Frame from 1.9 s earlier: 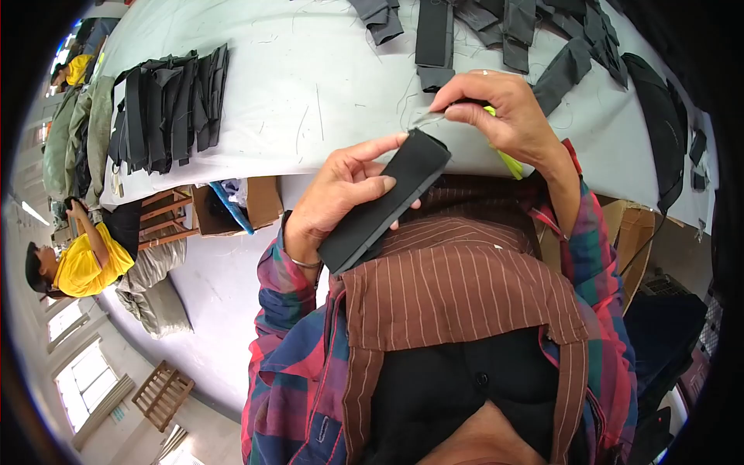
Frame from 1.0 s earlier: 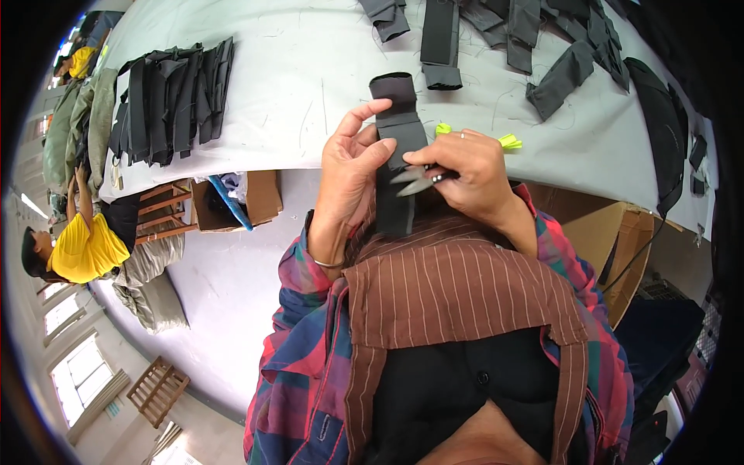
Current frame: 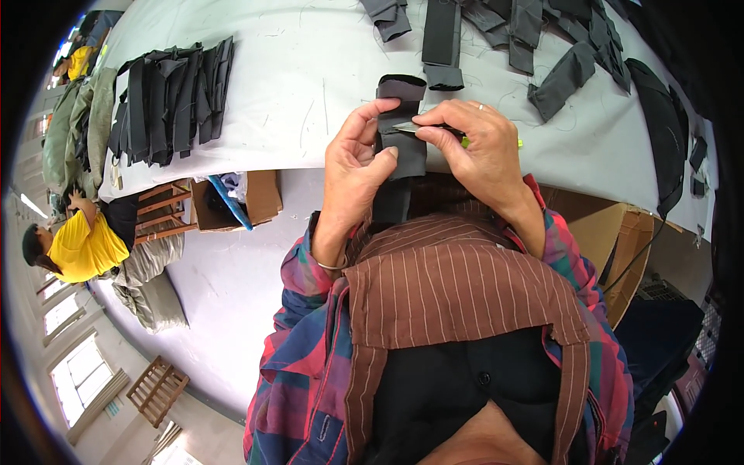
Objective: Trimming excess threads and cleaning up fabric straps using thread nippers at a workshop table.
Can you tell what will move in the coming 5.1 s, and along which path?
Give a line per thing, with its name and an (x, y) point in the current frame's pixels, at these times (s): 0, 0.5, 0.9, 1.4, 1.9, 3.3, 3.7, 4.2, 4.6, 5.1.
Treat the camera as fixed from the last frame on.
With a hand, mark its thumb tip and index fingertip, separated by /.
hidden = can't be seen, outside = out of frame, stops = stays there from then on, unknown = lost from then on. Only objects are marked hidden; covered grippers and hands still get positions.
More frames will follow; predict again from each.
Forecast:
black thread nippers with neon yellow cord: (423, 128) (419, 132) (440, 119) (442, 128) (443, 130) (466, 46) (441, 78) (433, 129) (443, 121) (431, 128)
dark gray fabric strap: (400, 148) (402, 148) (394, 148) (388, 148) (389, 148) (410, 122) (407, 145) (383, 158) (390, 164) (379, 168)
left hand: (395, 153)/(394, 103) (395, 157)/(399, 107) (387, 139)/(389, 119) (391, 143)/(381, 111) (393, 143)/(384, 109) (394, 114)/(402, 108) (392, 110)/(393, 151) (360, 105)/(367, 151) (363, 112)/(365, 161) (348, 119)/(363, 158)
right hand: (421, 130)/(427, 124) (416, 138)/(421, 127) (427, 123)/(432, 115) (431, 132)/(438, 124) (431, 134)/(441, 129) (421, 60)/(429, 60) (411, 82)/(422, 84) (431, 138)/(437, 109) (449, 141)/(407, 120) (507, 72)/(497, 32)

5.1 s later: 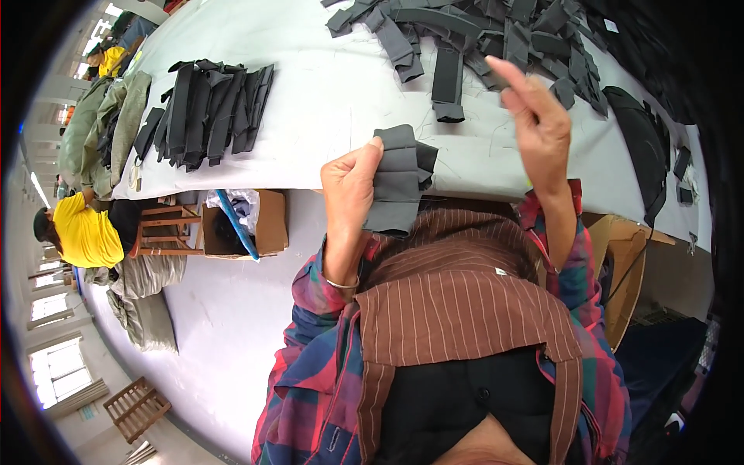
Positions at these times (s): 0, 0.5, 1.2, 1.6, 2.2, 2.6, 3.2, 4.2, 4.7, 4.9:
black thread nippers with neon yellow cord: (443, 142) (434, 148) (439, 152) (477, 125) (454, 137) (450, 155) (462, 151) (433, 144) (427, 173) (426, 181)
dark gray fabric strap: (398, 179) (399, 184) (400, 145) (409, 146) (411, 162) (409, 176) (376, 144) (391, 132) (407, 122) (405, 125)
left hand: (375, 136)/(385, 170) (376, 144)/(382, 180) (376, 128)/(395, 128) (392, 124)/(404, 138) (395, 136)/(401, 152) (399, 148)/(403, 165) (379, 173)/(366, 159) (402, 160)/(380, 151) (407, 148)/(387, 127) (388, 141)/(398, 133)
right hand: (498, 98)/(490, 66) (437, 155)/(426, 140) (427, 156)/(407, 137) (463, 137)/(458, 113) (455, 146)/(453, 122) (456, 162)/(449, 142) (453, 153)/(448, 137) (414, 155)/(415, 141) (426, 170)/(420, 159) (434, 174)/(421, 166)

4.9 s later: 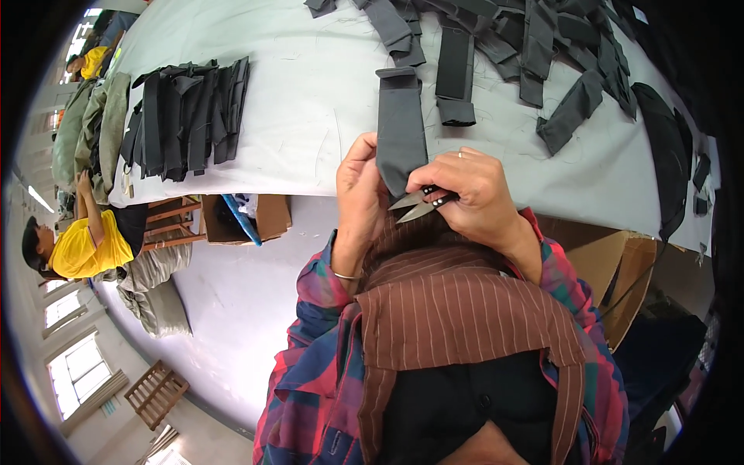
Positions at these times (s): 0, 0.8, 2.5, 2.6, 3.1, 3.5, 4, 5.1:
black thread nippers with neon yellow cord: (424, 201) (466, 150) (452, 111) (450, 113) (435, 168) (452, 157) (440, 166) (432, 139)
dark gray fabric strap: (401, 131) (408, 140) (426, 188) (426, 191) (416, 183) (413, 147) (391, 154) (395, 140)
left hand: (381, 152)/(393, 137) (403, 161)/(399, 140) (405, 143)/(403, 170) (405, 144)/(403, 172) (384, 140)/(388, 164) (361, 130)/(371, 123) (394, 136)/(381, 120) (392, 122)/(370, 98)
right hand: (434, 189)/(419, 186) (455, 151)/(452, 132) (430, 128)/(444, 143) (429, 130)/(442, 145) (423, 172)/(429, 161) (422, 160)/(431, 131) (415, 169)/(416, 151) (435, 144)/(445, 137)

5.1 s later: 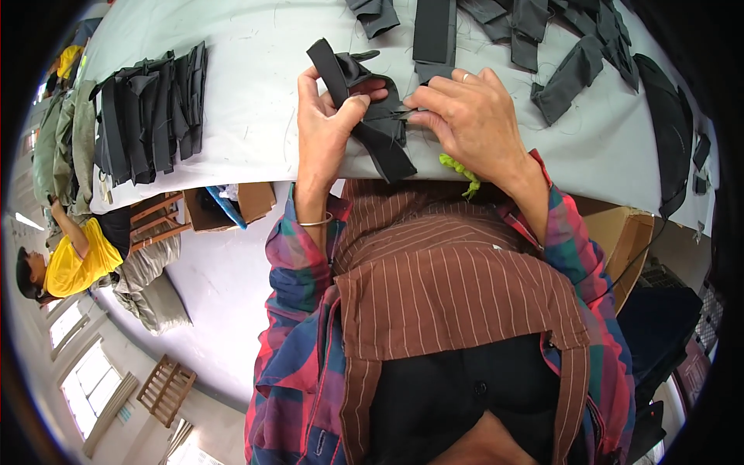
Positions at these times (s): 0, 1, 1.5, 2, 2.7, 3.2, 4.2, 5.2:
black thread nippers with neon yellow cord: (412, 112) hidden hidden (466, 85) (445, 102) (451, 88) (465, 122) (470, 30)
dark gray fabric strap: (370, 114) (367, 123) (368, 125) (305, 111) (127, 142) (123, 144) hidden hidden
dark gray fabric strap: (435, 33) (435, 33) (435, 33) (435, 33) (435, 33) (435, 33) (435, 33) (378, 75)
left hand: (363, 95)/(338, 70) (363, 113)/(341, 76) (368, 115)/(347, 79) (304, 141)/(300, 106) (138, 107)/(112, 114) (118, 130)/(108, 116) (434, 35)/(394, 4) (345, 52)/(375, 50)
right hand: (414, 117)/(426, 108) (399, 131)/(403, 124) (400, 131)/(399, 129) (452, 96)/(446, 74) (450, 103)/(448, 96) (459, 98)/(460, 89) (465, 128)/(467, 122) (459, 39)/(463, 12)

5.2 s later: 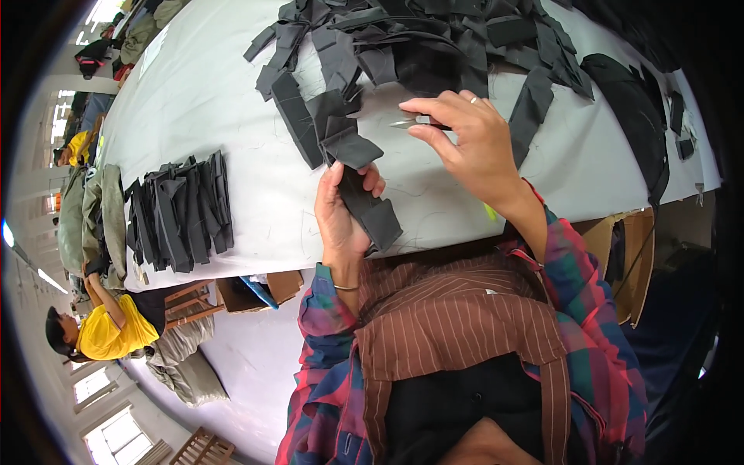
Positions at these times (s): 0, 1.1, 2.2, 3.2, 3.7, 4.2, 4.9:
black thread nippers with neon yellow cord: (421, 121) (406, 178) (399, 199) (413, 176) (425, 195) (430, 202) (424, 214)
dark gray fabric strap: (358, 184) (381, 224) (399, 240) (378, 262) (385, 272) (383, 282) (379, 284)
left hand: (333, 163)/(355, 155) (374, 219)/(362, 172) (384, 227)/(386, 197) (380, 231)/(385, 191) (393, 249)/(399, 212) (393, 264)/(405, 229) (390, 271)/(401, 236)
right hand: (414, 131)/(411, 107) (408, 185)/(405, 171) (401, 201)/(406, 192) (406, 183)/(403, 172) (426, 195)/(416, 183) (428, 213)/(423, 201) (425, 222)/(423, 210)

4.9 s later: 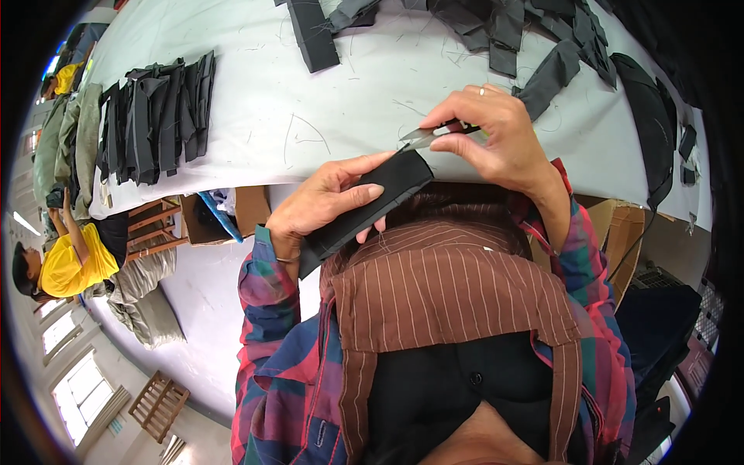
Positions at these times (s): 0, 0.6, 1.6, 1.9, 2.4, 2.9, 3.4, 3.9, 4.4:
black thread nippers with neon yellow cord: (437, 131) (449, 131) (447, 122) (453, 116) (481, 46) (430, 129) (418, 120) (433, 124) (435, 116)
dark gray fabric strap: (367, 207) (368, 205) (372, 198) (374, 193) (427, 140) (402, 118) (406, 122) (384, 114) (382, 113)
left hand: (384, 191)/(401, 158) (387, 184)/(401, 151) (388, 179)/(405, 144) (393, 171)/(407, 139) (402, 180)/(418, 141) (398, 179)/(403, 116) (405, 174)/(409, 118) (391, 151)/(390, 117) (388, 153)/(389, 114)
right hand: (436, 140)/(438, 126) (441, 136)/(441, 126) (440, 125)/(440, 119) (435, 121)/(438, 114) (461, 53)/(460, 60) (426, 132)/(434, 122) (416, 125)/(423, 118) (427, 130)/(435, 122) (426, 123)/(435, 112)

